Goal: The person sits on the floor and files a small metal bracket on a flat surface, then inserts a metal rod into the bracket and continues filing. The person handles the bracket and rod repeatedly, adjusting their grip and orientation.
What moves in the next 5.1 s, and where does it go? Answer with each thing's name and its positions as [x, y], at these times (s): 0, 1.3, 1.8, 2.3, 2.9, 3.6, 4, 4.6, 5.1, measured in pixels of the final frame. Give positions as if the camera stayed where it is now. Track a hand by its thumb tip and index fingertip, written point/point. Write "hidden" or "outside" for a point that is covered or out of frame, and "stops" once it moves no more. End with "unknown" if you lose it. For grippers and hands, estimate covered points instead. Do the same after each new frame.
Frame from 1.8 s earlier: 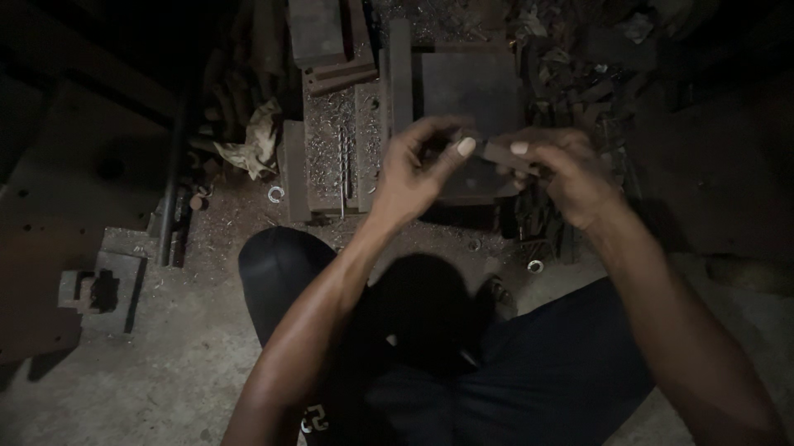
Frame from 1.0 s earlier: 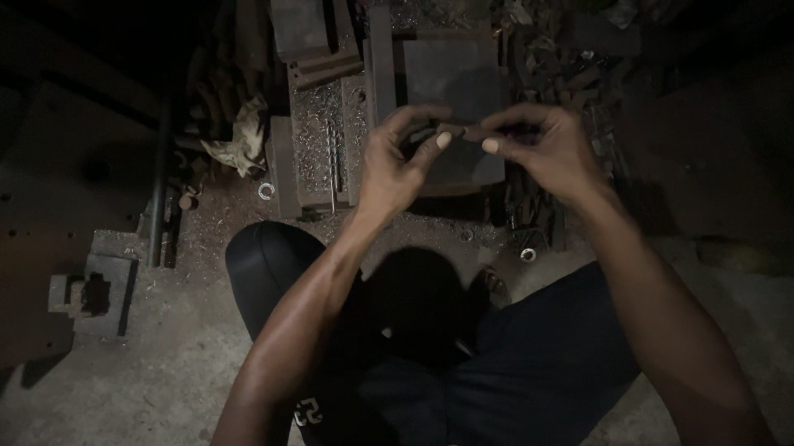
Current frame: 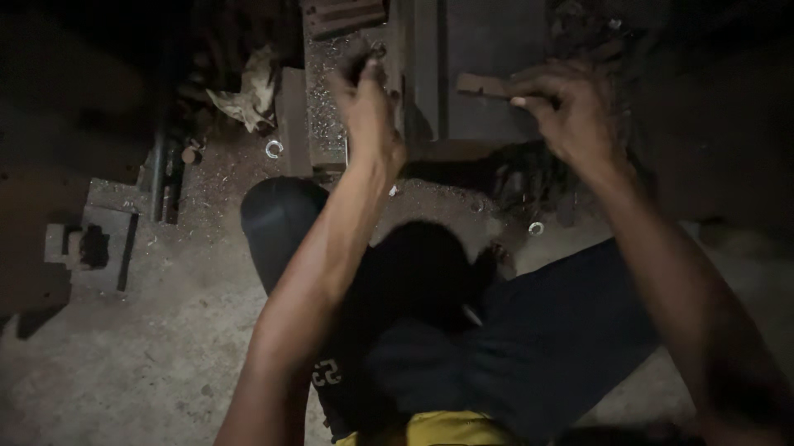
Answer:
flat rusty metal bracket with holes: [494, 87] [489, 85] [488, 79] [474, 87] [484, 83] [485, 85] [485, 85] [485, 91] [483, 97]
small dark metal piece with rod: hidden [435, 54] [421, 38] hidden hidden hidden hidden hidden hidden
left hand: [379, 65]/[367, 48] [443, 90]/[444, 86] [459, 85]/[475, 75] [428, 53]/[438, 35] [448, 92]/[441, 73] [452, 93]/[441, 75] [448, 92]/[441, 75] [444, 103]/[442, 83] [441, 114]/[444, 87]
right hand: [525, 102]/[517, 95] [496, 88]/[499, 77] [498, 90]/[495, 69] [495, 85]/[493, 77] [500, 101]/[504, 82] [499, 106]/[504, 83] [500, 104]/[505, 84] [499, 112]/[503, 90] [497, 119]/[500, 102]

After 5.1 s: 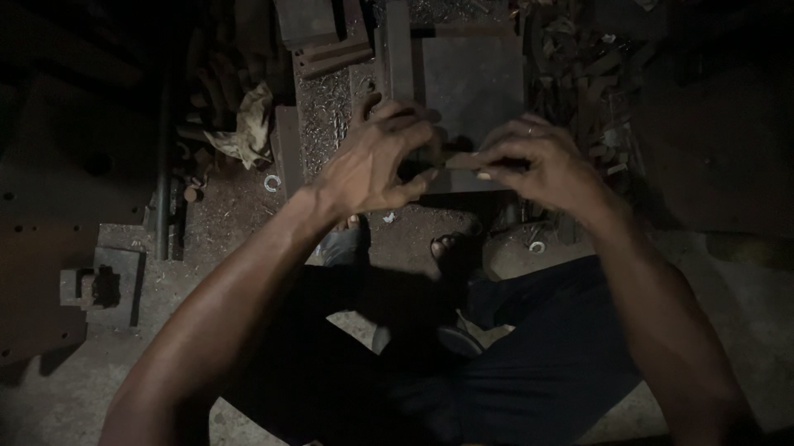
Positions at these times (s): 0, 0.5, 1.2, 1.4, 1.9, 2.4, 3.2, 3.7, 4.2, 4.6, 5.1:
flat rusty metal bracket with holes: [466, 161] [461, 156] [461, 160] [468, 141] [448, 137] [435, 140] [469, 131] [475, 141] [459, 147] [458, 157] [457, 161]
left hand: [425, 185]/[426, 155] [431, 183]/[435, 144] [428, 190]/[428, 158] [430, 151]/[426, 124] [387, 97]/[359, 74] [396, 105]/[389, 89] [394, 104]/[390, 90] [385, 99]/[385, 90] [379, 92]/[365, 72] [376, 95]/[363, 69] [378, 94]/[380, 94]
right hand: [482, 180]/[484, 161] [486, 173]/[480, 156] [478, 175]/[472, 160] [481, 165]/[479, 143] [468, 183]/[471, 111] [442, 189]/[451, 100] [449, 171]/[482, 95] [483, 161]/[497, 131] [459, 165]/[466, 138] [464, 173]/[467, 154] [461, 174]/[465, 156]

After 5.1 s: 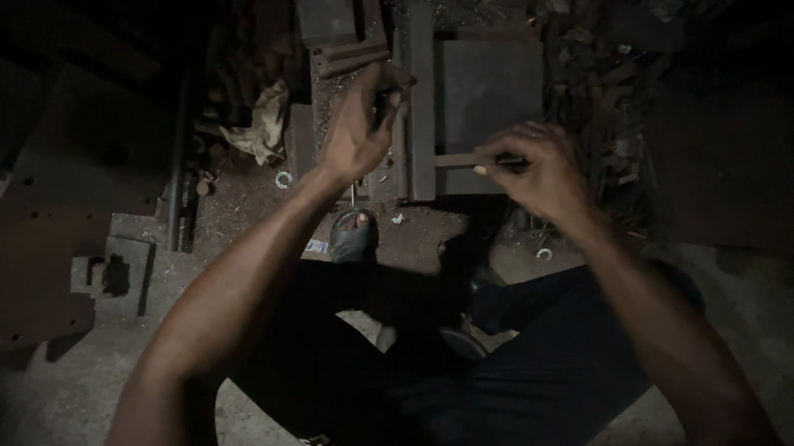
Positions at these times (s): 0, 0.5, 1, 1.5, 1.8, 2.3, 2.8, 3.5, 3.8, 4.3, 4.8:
flat rusty metal bracket with holes: [475, 160] [484, 160] [485, 151] [484, 151] [484, 151] [484, 151] [483, 151] [488, 145] [485, 141] [484, 131] [487, 133]
left hand: [401, 90]/[403, 91] [394, 90]/[377, 75] [398, 94]/[389, 82] [398, 97]/[386, 79] [400, 91]/[390, 80] [401, 93]/[390, 82] [404, 96]/[383, 76] [403, 97]/[378, 73] [401, 94]/[388, 81] [402, 95]/[390, 82] [401, 99]/[383, 79]
right hand: [479, 173]/[483, 155] [492, 175]/[493, 154] [494, 171]/[500, 132] [483, 170]/[490, 149] [482, 171]/[489, 149] [481, 171]/[488, 149] [481, 172]/[487, 148] [499, 157]/[472, 144] [505, 143]/[480, 118] [472, 168]/[500, 113] [506, 157]/[500, 113]

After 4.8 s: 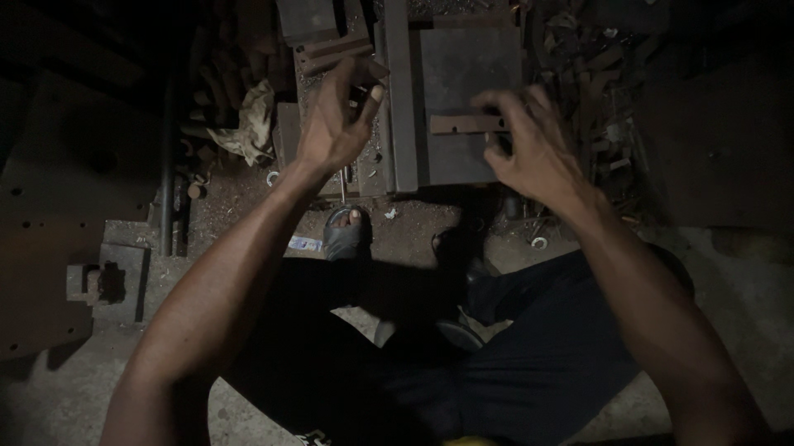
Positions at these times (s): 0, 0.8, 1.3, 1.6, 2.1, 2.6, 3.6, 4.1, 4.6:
flat rusty metal bracket with holes: [473, 124] [476, 120] [476, 119] [477, 120] [476, 119] [474, 122] [472, 138] [455, 138] [458, 138]
left hand: [384, 92]/[366, 74] [387, 89]/[378, 81] [387, 88]/[366, 66] [388, 87]/[379, 78] [385, 83]/[377, 73] [385, 86]/[377, 79] [381, 90]/[353, 56] [381, 91]/[349, 59] [386, 83]/[379, 65]
right hand: [493, 148]/[484, 102] [492, 135]/[487, 96] [496, 132]/[489, 96] [498, 132]/[492, 94] [531, 103]/[532, 77] [491, 126]/[494, 111] [477, 151]/[485, 137] [458, 152]/[463, 137] [519, 109]/[522, 91]

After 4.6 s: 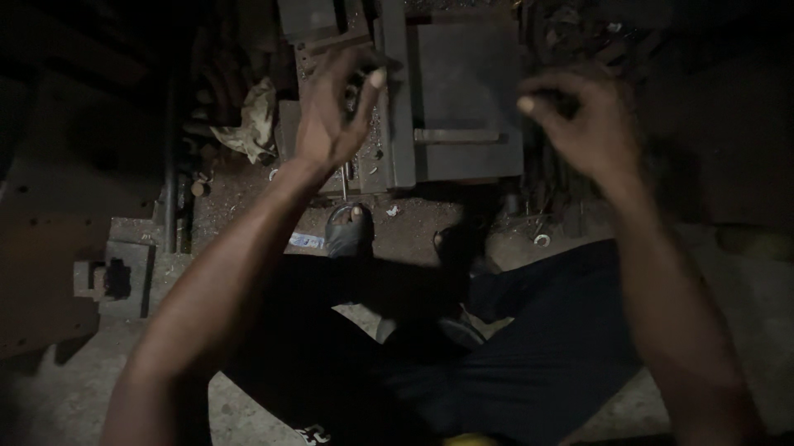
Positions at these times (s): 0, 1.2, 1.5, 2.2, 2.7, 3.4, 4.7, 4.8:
small dark metal piece with rod: [376, 63] [410, 88] [409, 88] [410, 89] [409, 88] [398, 67] [301, 57] [301, 58]
left hand: [385, 81]/[378, 63] [425, 159]/[421, 121] [428, 158]/[424, 122] [425, 152]/[414, 130] [427, 150]/[418, 128] [412, 101]/[397, 69] [317, 54]/[282, 54] [317, 53]/[282, 55]
right hand: [519, 107]/[522, 89] [480, 147]/[484, 120] [478, 150]/[481, 120] [485, 145]/[486, 127] stops

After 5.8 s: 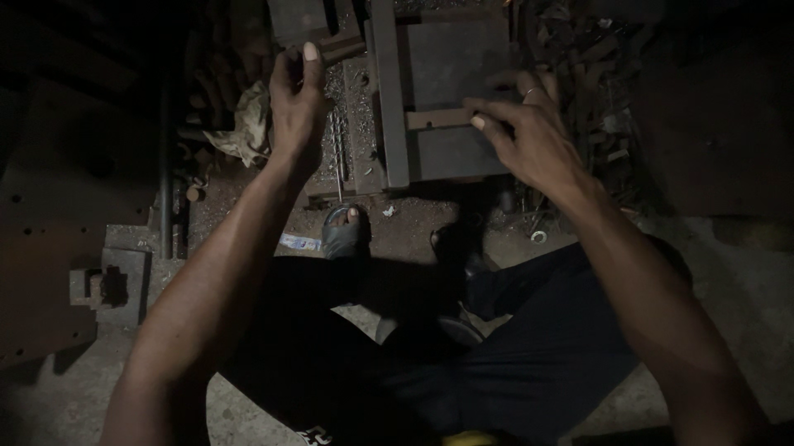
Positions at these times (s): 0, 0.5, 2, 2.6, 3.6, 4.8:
flat rusty metal bracket with holes: [449, 118] [450, 117] [451, 119] [450, 120] [451, 122] [439, 131]
small dark metal piece with rod: [295, 59] [296, 58] [300, 60] [301, 62] [371, 57] [276, 77]
left hand: [312, 55]/[280, 55] [311, 58]/[284, 54] [318, 55]/[299, 51] [322, 55]/[323, 52] [378, 79]/[354, 54] [242, 42]/[246, 40]

